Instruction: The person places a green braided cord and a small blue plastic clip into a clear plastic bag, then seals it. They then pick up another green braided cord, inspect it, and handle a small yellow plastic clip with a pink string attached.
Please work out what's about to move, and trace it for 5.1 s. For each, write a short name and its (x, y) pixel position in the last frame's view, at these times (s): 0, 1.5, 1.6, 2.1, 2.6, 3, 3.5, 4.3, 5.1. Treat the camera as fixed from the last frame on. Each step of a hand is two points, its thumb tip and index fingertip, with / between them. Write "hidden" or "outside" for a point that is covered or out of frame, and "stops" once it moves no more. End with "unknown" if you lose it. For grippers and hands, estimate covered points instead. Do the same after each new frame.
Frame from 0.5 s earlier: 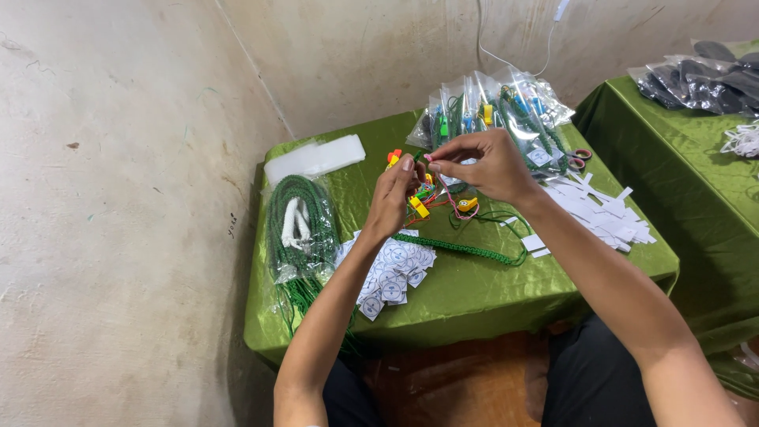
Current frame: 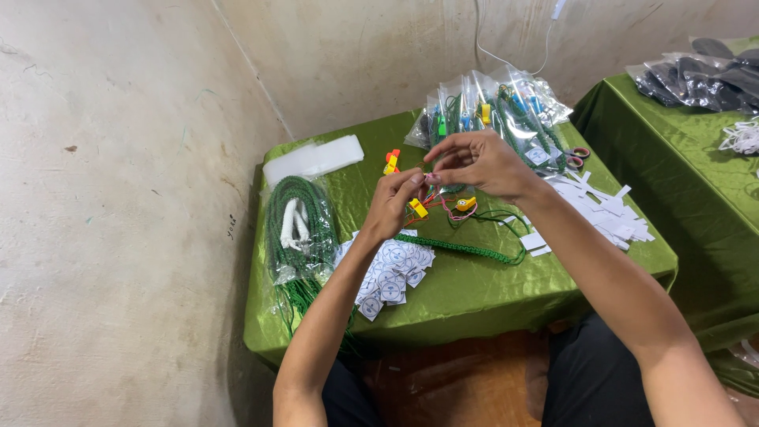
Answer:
green braided cord: (441, 244) (434, 245) (430, 245) (414, 258) (414, 250) (400, 239) (397, 249) (399, 254) (413, 256)
yellow plastic clip with pink string: (465, 204) (422, 246) (394, 250) (409, 208) (400, 167) (370, 148) (398, 163) (424, 186) (447, 208)
left hand: (422, 171)/(427, 197) (433, 183)/(439, 183) (431, 183)/(437, 187) (420, 179)/(431, 182) (386, 155)/(399, 147) (351, 135)/(355, 120) (394, 154)/(399, 143) (408, 177)/(411, 168) (437, 195)/(441, 189)
right hand: (430, 182)/(427, 165) (564, 48)/(564, 46) (595, 30)/(592, 29) (581, 58)/(573, 52) (457, 179)/(457, 184) (454, 259)/(453, 266) (510, 265)/(498, 277) (623, 42)/(622, 30) (462, 169)/(452, 161)

